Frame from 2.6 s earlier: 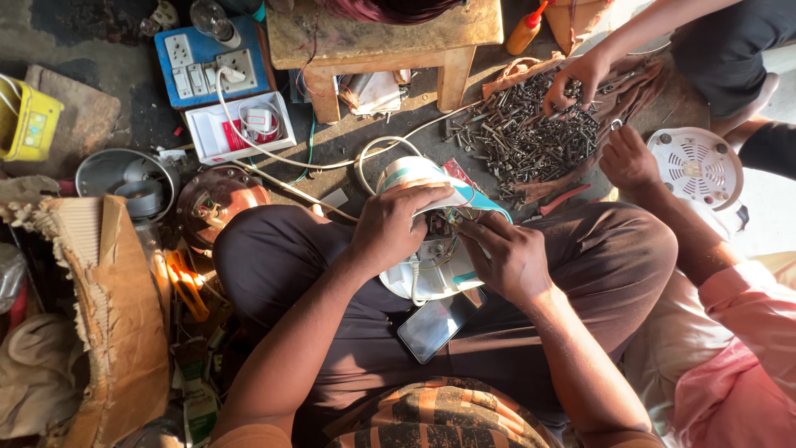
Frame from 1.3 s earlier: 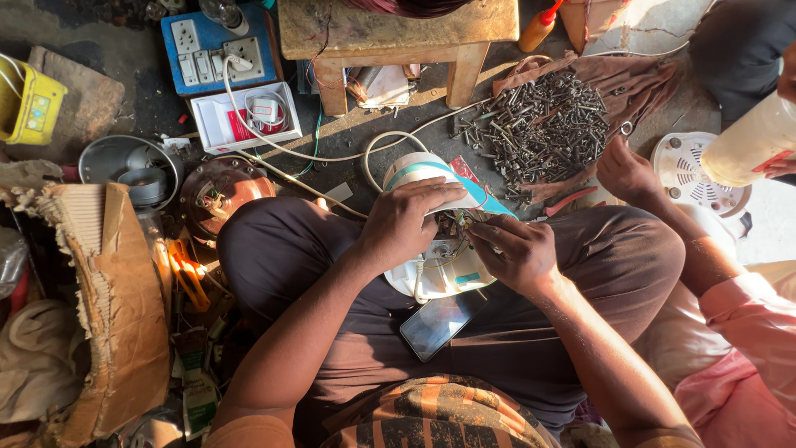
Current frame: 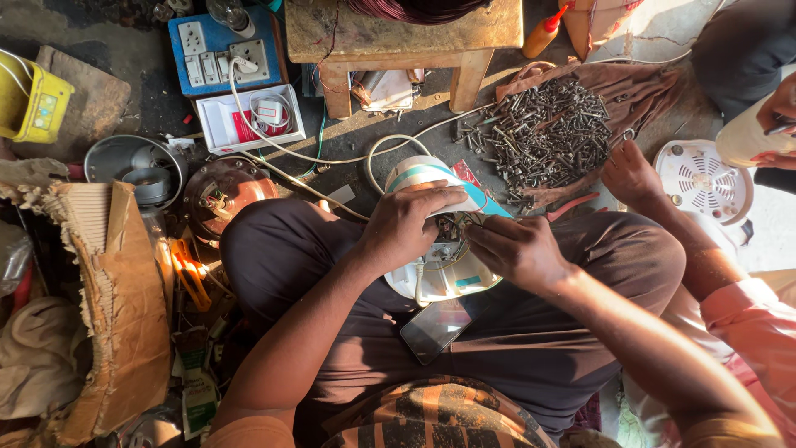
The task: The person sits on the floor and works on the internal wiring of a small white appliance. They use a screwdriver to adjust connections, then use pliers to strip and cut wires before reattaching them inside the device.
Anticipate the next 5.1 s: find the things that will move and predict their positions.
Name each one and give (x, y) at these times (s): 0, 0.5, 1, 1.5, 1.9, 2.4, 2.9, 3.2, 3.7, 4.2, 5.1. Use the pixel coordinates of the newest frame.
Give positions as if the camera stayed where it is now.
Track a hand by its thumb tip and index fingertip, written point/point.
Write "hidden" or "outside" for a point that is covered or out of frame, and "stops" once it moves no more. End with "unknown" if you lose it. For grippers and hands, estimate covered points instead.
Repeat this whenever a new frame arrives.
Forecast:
yellow-handled screwdriver: (470, 223) (476, 245) (464, 224) (463, 226) (462, 225) (461, 224) (471, 234) (471, 234) (460, 225) (469, 233) (459, 222)
right hand: (473, 246)/(467, 231) (466, 239)/(471, 232) (470, 246)/(461, 221) (463, 238)/(459, 225) (465, 239)/(463, 231) (463, 233)/(462, 229) stops

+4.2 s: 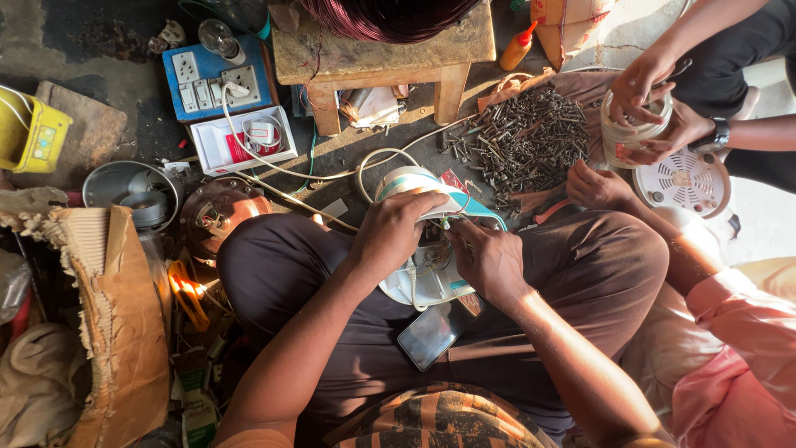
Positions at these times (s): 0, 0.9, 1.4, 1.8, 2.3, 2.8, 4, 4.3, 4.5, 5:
white and teal mixer base: (433, 239) (432, 237) (431, 237) (432, 237) (433, 218) (421, 171) (414, 170) stops
yellow-handled screwdriver: (459, 238) (449, 228) (448, 227) (443, 219) (441, 199) (462, 185) (436, 175) stops
left hand: (425, 224)/(444, 195) (425, 222)/(443, 192) (424, 223)/(441, 192) (426, 224)/(429, 214) (404, 189)/(409, 181) (384, 151)/(386, 148) (375, 155)/(381, 149) stops
right hand: (450, 234)/(452, 228) (449, 235)/(446, 226) (452, 237)/(444, 219) (445, 239)/(438, 220) (451, 221)/(443, 201) (458, 194)/(460, 182) (439, 200)/(440, 197) (442, 198)/(444, 198) (440, 206)/(439, 198) (434, 209)/(433, 203)

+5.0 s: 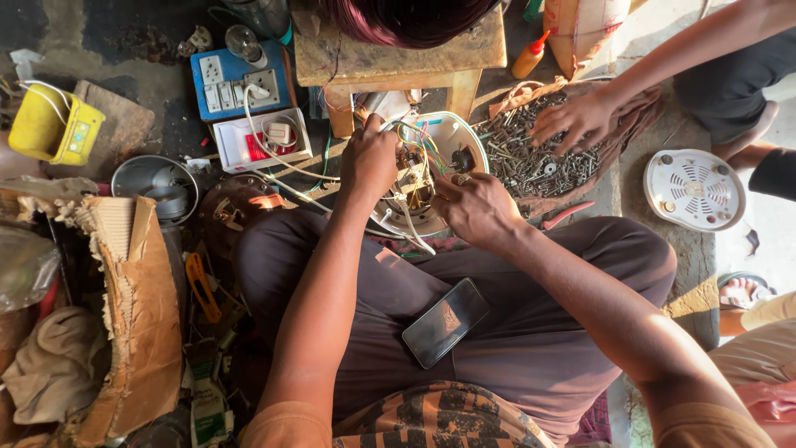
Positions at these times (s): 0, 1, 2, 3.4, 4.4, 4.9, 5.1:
white and teal mixer base: (424, 175) (421, 178) (420, 182) (420, 183) (428, 180) (417, 171) (409, 170)
yellow-handled screwdriver: (445, 180) (442, 182) (438, 185) (438, 191) (460, 217) (516, 180) (515, 193)
left hand: (387, 156)/(393, 150) (383, 156)/(389, 153) (391, 151)/(393, 151) (392, 149)/(390, 154) (386, 152)/(397, 154) (377, 161)/(383, 158) (368, 166)/(376, 153)
right hand: (443, 211)/(442, 206) (438, 203)/(443, 203) (437, 206)/(448, 205) (434, 208)/(442, 208) (464, 197)/(449, 220) (502, 183)/(513, 196) (497, 216)/(500, 214)

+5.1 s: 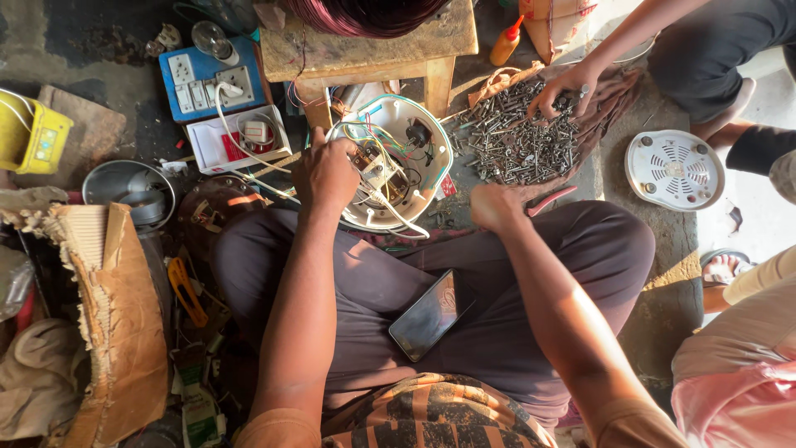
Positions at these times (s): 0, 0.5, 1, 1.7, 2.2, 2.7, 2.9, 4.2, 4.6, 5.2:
yellow-handled screwdriver: (496, 183) (497, 209) stops
left hand: (345, 161)/(353, 147) (340, 154)/(345, 151) (408, 192)/(393, 161) (392, 187)/(399, 185) (396, 188)/(398, 185) (388, 193)/(394, 191) (397, 202)/(404, 183) (367, 181)/(366, 160) (367, 175)/(367, 158) (382, 212)/(376, 164)
right hand: (480, 207)/(483, 204) (437, 206)/(433, 199) (435, 206)/(430, 202) (447, 202)/(443, 197) (449, 200)/(445, 193) (450, 199)/(448, 191) (455, 183)/(457, 181) (390, 196)/(385, 194) (398, 200)/(394, 188) (402, 202)/(396, 181)

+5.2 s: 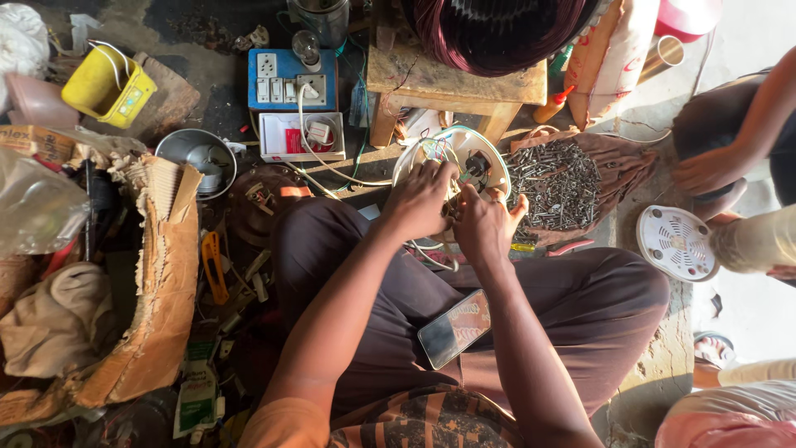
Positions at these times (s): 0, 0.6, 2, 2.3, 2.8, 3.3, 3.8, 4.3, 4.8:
white and teal mixer base: (451, 182) (462, 192) (475, 202) (480, 197) (516, 205) (474, 189) (471, 182) (476, 180) (474, 171)
left hand: (446, 218)/(453, 174) (429, 178)/(432, 145) (451, 161)/(434, 169) (451, 144)/(430, 147) (509, 174)/(474, 152) (415, 138)/(401, 152) (394, 160)/(406, 161) (406, 174)/(416, 172) (414, 146)/(420, 139)
right hand: (461, 214)/(460, 194) (474, 229)/(473, 202) (527, 223)/(517, 221) (536, 217)/(514, 204) (488, 214)/(490, 185) (517, 221)/(504, 214) (506, 224)/(500, 216) (519, 218)/(511, 217) (505, 203)/(517, 217)

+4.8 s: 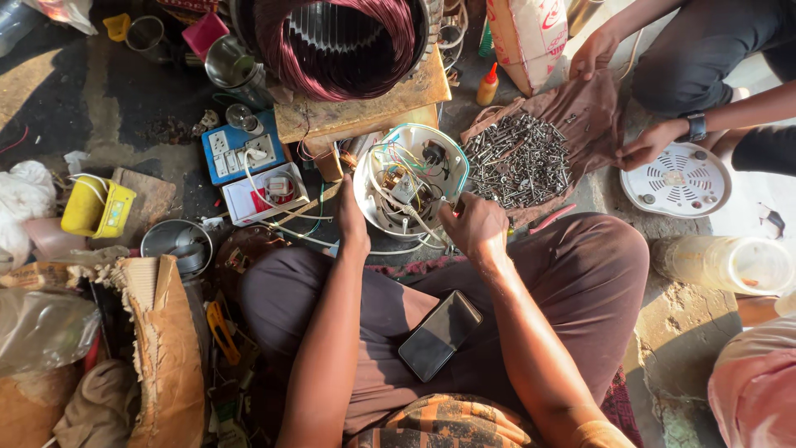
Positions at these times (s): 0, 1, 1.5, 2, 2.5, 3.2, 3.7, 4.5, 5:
white and teal mixer base: (409, 182) (394, 224) (391, 225) (389, 247) (401, 249) (403, 245) (393, 246) stops
left hand: (349, 176)/(357, 168) (393, 272)/(343, 223) (383, 174)/(379, 156) (344, 215)/(339, 213) (363, 245)/(354, 227) (420, 246)/(392, 211) (404, 236)/(386, 208) (412, 250)/(402, 224) (415, 248)/(402, 226)
right hand: (441, 204)/(461, 213) (441, 207)/(444, 204) (434, 206)/(438, 203) (437, 212)/(435, 202) (424, 211)/(420, 204) (420, 209)/(420, 202) (409, 216)/(410, 209) (411, 212)/(419, 198) (413, 213)/(421, 187)

